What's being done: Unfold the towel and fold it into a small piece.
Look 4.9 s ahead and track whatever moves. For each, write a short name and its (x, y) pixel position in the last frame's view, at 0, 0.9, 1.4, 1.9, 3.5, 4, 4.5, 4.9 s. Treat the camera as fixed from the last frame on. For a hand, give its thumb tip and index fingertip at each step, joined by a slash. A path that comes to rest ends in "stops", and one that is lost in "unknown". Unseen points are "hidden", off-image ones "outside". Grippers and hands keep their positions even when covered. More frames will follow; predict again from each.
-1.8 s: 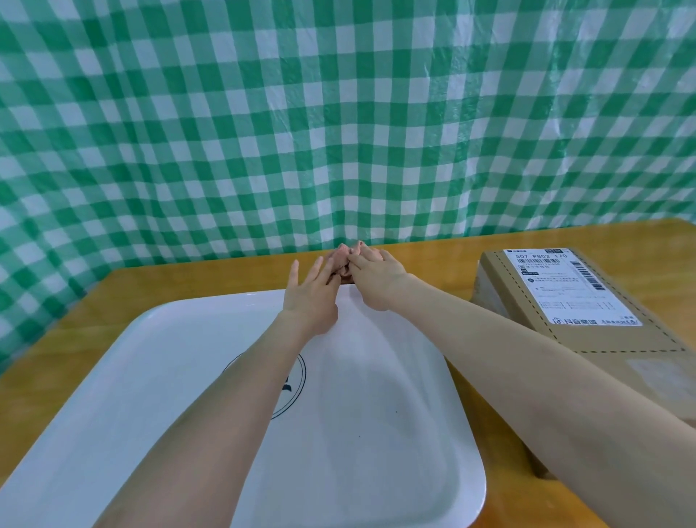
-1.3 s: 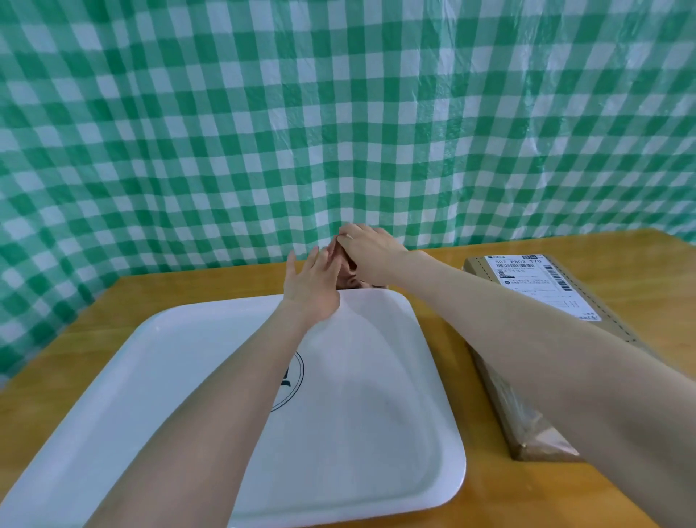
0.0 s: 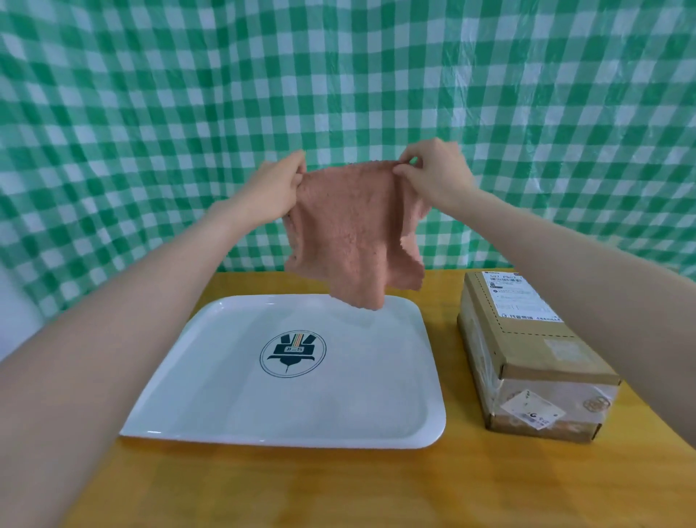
pink towel: (353, 229) (346, 284) (334, 260) (337, 268) (332, 341) (328, 341) (328, 340) (325, 335)
left hand: (296, 171)/(301, 179) (269, 239)/(273, 251) (252, 239)/(252, 247) (239, 220)/(240, 219) (245, 323)/(252, 327) (256, 358)/(249, 360) (240, 355)/(239, 360) (226, 305)/(218, 308)
right hand: (399, 165)/(398, 168) (402, 225)/(398, 222) (405, 182)/(404, 179) (400, 202)/(401, 200) (402, 293)/(394, 297) unknown

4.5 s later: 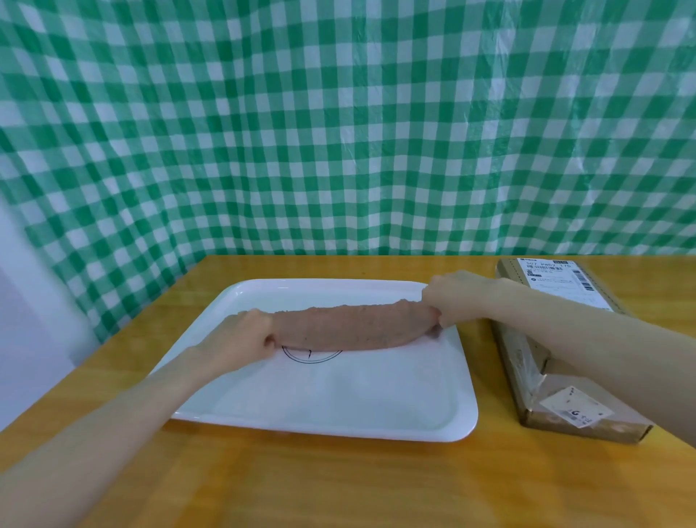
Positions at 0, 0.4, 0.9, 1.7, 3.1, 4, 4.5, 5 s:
pink towel: (352, 327) (351, 321) (358, 348) (369, 311) (353, 289) (374, 307) (371, 294) (350, 283)
left hand: (263, 338)/(261, 343) (250, 288)/(242, 291) (310, 295)/(315, 306) (358, 261)/(359, 259) (341, 228)/(342, 224) (373, 248)/(375, 272) (336, 285)/(342, 273) (317, 277)/(329, 273)
right hand: (444, 314)/(449, 312) (448, 272)/(451, 280) (389, 281)/(390, 281) (338, 253)/(350, 249) (414, 287)/(392, 293) (360, 258)/(353, 250) (378, 248)/(376, 242) (383, 275)/(379, 266)

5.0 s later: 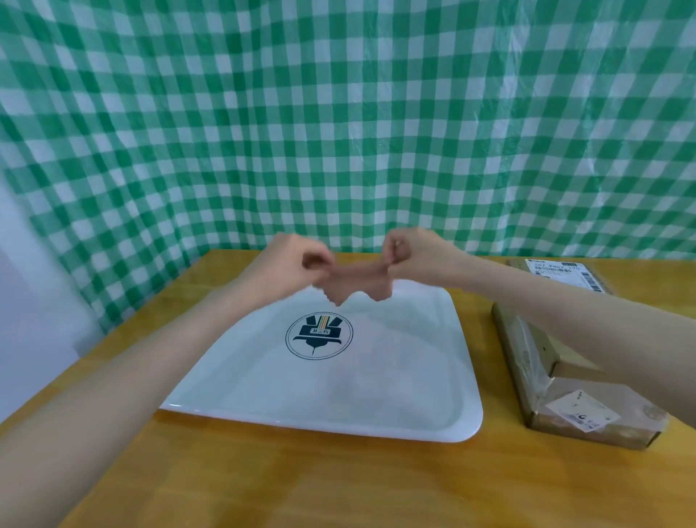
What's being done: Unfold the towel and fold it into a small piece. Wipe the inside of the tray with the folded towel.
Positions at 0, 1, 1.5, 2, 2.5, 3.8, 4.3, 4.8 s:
pink towel: (357, 281) (373, 352) (373, 355) (391, 361) (383, 357) (420, 306) (419, 301) (369, 297)
left hand: (324, 275)/(336, 271) (350, 328)/(353, 323) (343, 328)/(354, 327) (394, 364)/(408, 334) (386, 384)/(409, 344) (424, 308)/(436, 299) (422, 306)/(431, 301) (370, 301)/(379, 296)
right hand: (390, 274)/(386, 265) (402, 328)/(392, 329) (401, 336)/(391, 332) (421, 344)/(410, 342) (449, 441)/(436, 382) (479, 432)/(467, 429) (459, 451)/(467, 441) (457, 448)/(464, 436)

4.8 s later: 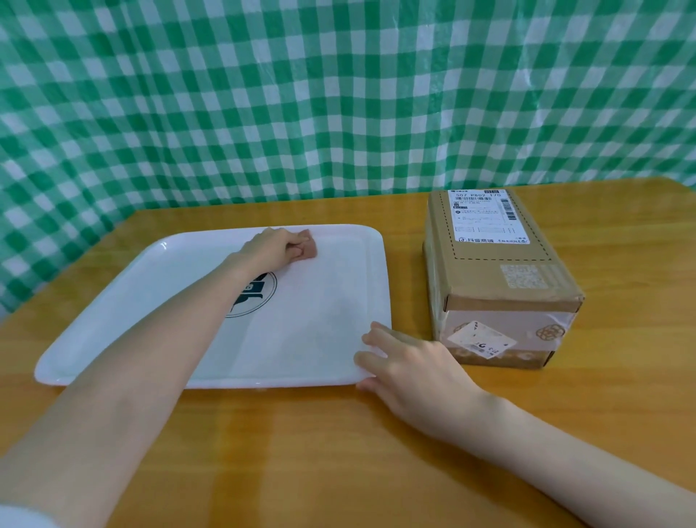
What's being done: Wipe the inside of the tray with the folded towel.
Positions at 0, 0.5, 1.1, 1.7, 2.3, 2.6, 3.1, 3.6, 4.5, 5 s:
pink towel: (298, 246) (340, 244) (310, 327) (322, 346) (289, 327) (293, 272) (302, 242) (273, 241) hidden hidden
left hand: (298, 249)/(310, 243) (342, 246)/(355, 250) (315, 339)/(343, 317) (333, 350)/(363, 337) (287, 333)/(312, 318) (289, 277)/(307, 277) (304, 248)/(315, 246) (268, 247)/(291, 248) unknown
right hand: (362, 388)/(373, 375) (363, 387)/(374, 375) (360, 379)/(375, 362) (362, 383)/(376, 359) (363, 385)/(373, 358) (361, 399)/(369, 365) stops

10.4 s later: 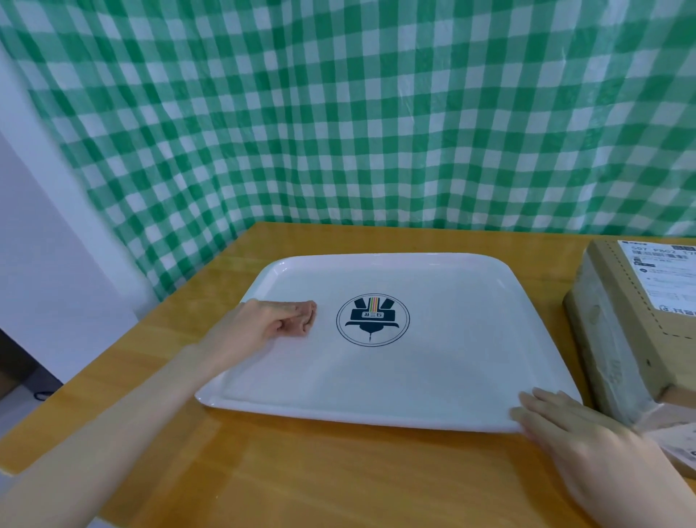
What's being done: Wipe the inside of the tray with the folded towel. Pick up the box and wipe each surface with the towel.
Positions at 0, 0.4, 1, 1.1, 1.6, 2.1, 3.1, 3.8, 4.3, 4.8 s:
pink towel: hidden hidden hidden hidden (494, 299) (460, 335) (475, 317) outside outside outside
cardboard box with shipping label: (647, 343) (647, 343) (647, 343) (647, 343) (647, 343) (647, 343) (647, 343) (647, 343) (658, 346) (569, 329)

